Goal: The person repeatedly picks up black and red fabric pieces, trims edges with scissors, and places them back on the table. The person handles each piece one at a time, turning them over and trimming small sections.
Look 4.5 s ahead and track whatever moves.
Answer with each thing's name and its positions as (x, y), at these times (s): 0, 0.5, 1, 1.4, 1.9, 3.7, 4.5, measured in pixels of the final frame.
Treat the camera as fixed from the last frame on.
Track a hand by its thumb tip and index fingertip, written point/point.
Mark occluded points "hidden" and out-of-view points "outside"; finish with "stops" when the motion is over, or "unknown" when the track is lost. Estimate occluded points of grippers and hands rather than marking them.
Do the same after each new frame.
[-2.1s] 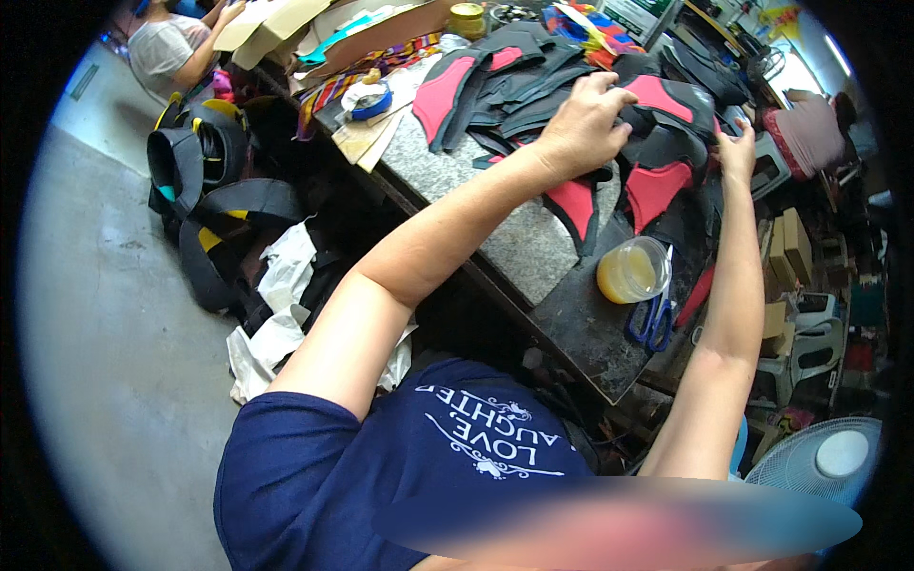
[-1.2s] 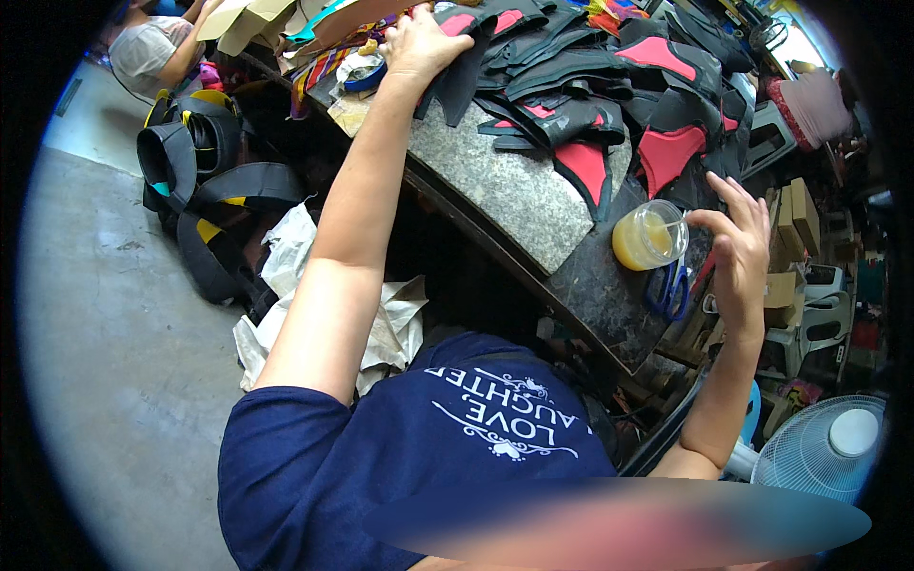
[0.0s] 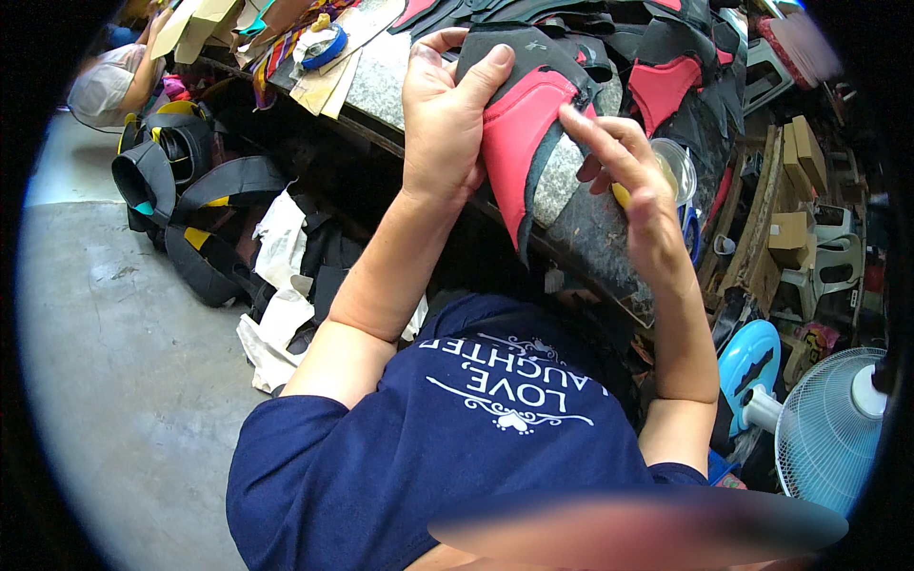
black and red fabric piece: (528, 114) (570, 146) (549, 169) (554, 171) (535, 156) (539, 126) (543, 120)
left hand: (501, 48)/(467, 30) (514, 115)/(501, 98) (540, 122)/(551, 82) (547, 129)/(566, 83) (524, 115)/(542, 66) (524, 118)/(510, 69) (520, 135)/(504, 94)
right hand: (643, 196)/(581, 102) (607, 129)/(653, 54) (625, 173)/(609, 58) (612, 194)/(602, 77) (754, 154)/(588, 74) (564, 188)/(587, 81) (580, 171)/(596, 69)

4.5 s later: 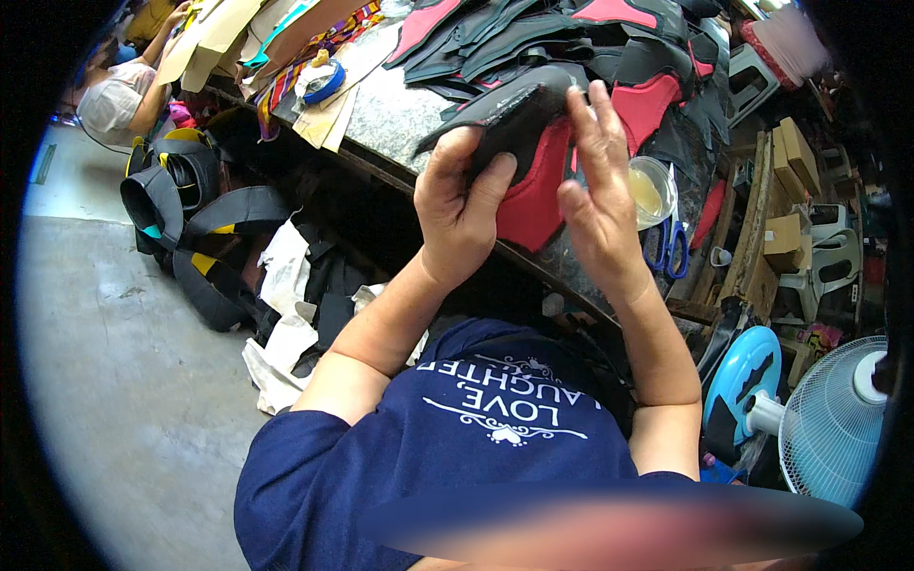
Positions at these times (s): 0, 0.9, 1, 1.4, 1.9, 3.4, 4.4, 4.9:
black and red fabric piece: (521, 150) (526, 162) (530, 161) (512, 145) (520, 134) (559, 142) (547, 167) (557, 178)
left hand: (503, 165)/(485, 128) (479, 128)/(491, 111) (498, 138)/(504, 120) (523, 144)/(521, 118) (534, 154)/(537, 133) (546, 158)/(545, 92) (501, 173)/(526, 109) (514, 182)/(538, 122)
right hand: (557, 195)/(571, 96) (660, 182)/(648, 155) (630, 190)/(643, 173) (707, 214)/(682, 204) (695, 198)/(600, 132) (706, 213)/(685, 195) (742, 163)/(616, 94) (767, 166)/(629, 71)

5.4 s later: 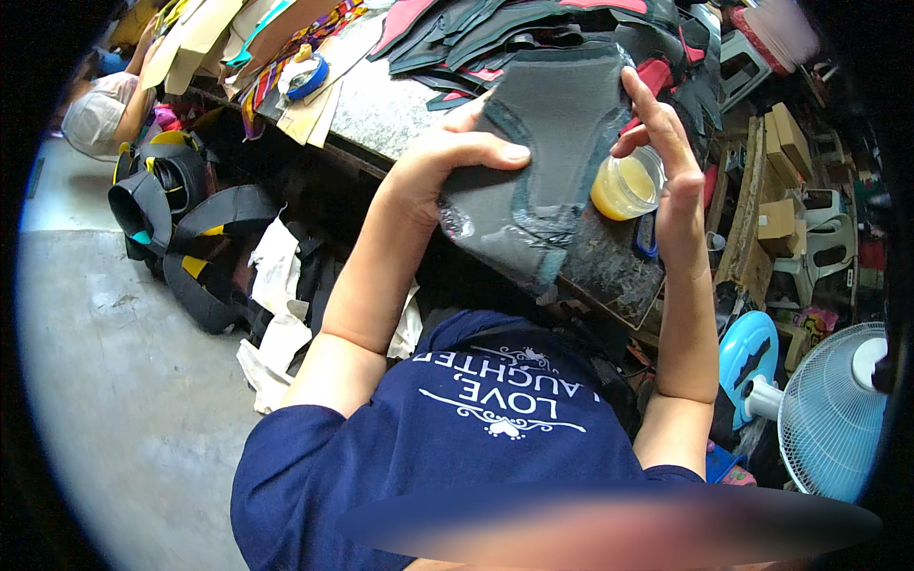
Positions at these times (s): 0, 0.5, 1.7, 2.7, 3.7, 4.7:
black and red fabric piece: (540, 164) (485, 87) (681, 69) stops
black and red fabric piece: (406, 23) hidden outside (555, 195) (563, 178) (552, 217)
left hand: (517, 155)/(531, 103) (422, 31)/(444, 22) outside (583, 179)/(585, 128) (567, 170)/(571, 126) (548, 228)/(554, 196)
right hand: (703, 195)/(615, 84) (552, 240)/(585, 117) (626, 192)/(634, 167) (605, 208)/(610, 95) (694, 209)/(593, 105) (644, 229)/(646, 135)

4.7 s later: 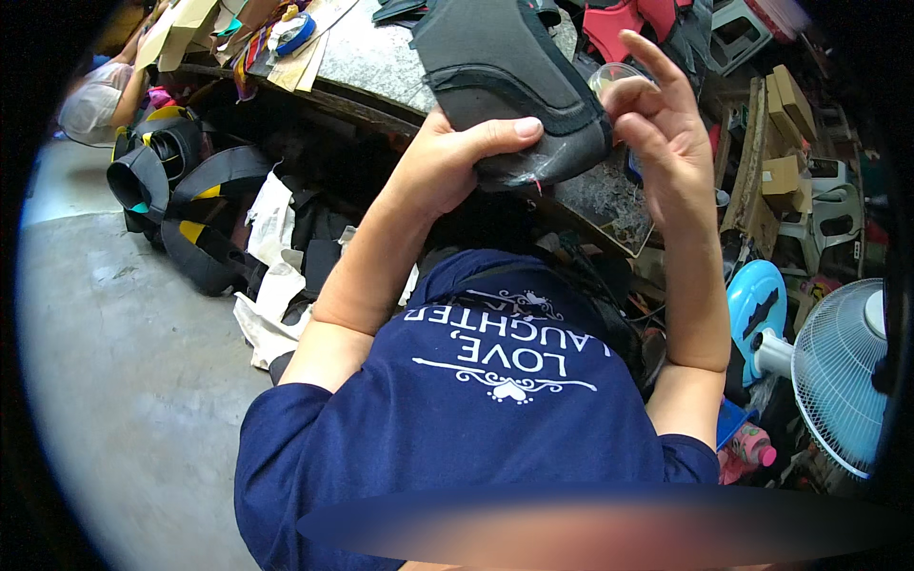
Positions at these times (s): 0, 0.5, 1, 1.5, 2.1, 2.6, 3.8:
black and red fabric piece: (517, 97) (453, 76) (492, 110) (514, 119) (499, 62) (477, 55) (543, 106)
blue-handled scissors: (634, 164) (634, 164) (693, 155) (606, 203) (688, 177) (660, 144) hidden
left hand: (523, 125)/(530, 102) (435, 74)/(441, 46) (445, 45)/(481, 40) (485, 43)/(524, 37) (484, 59)/(491, 42) (511, 83)/(501, 56) (537, 90)/(541, 68)
right hand: (621, 119)/(617, 41) (647, 163)/(671, 111) (696, 178)/(720, 122) (694, 266)/(618, 121) (747, 227)/(658, 128) (715, 182)/(640, 120) (600, 141)/(600, 59)

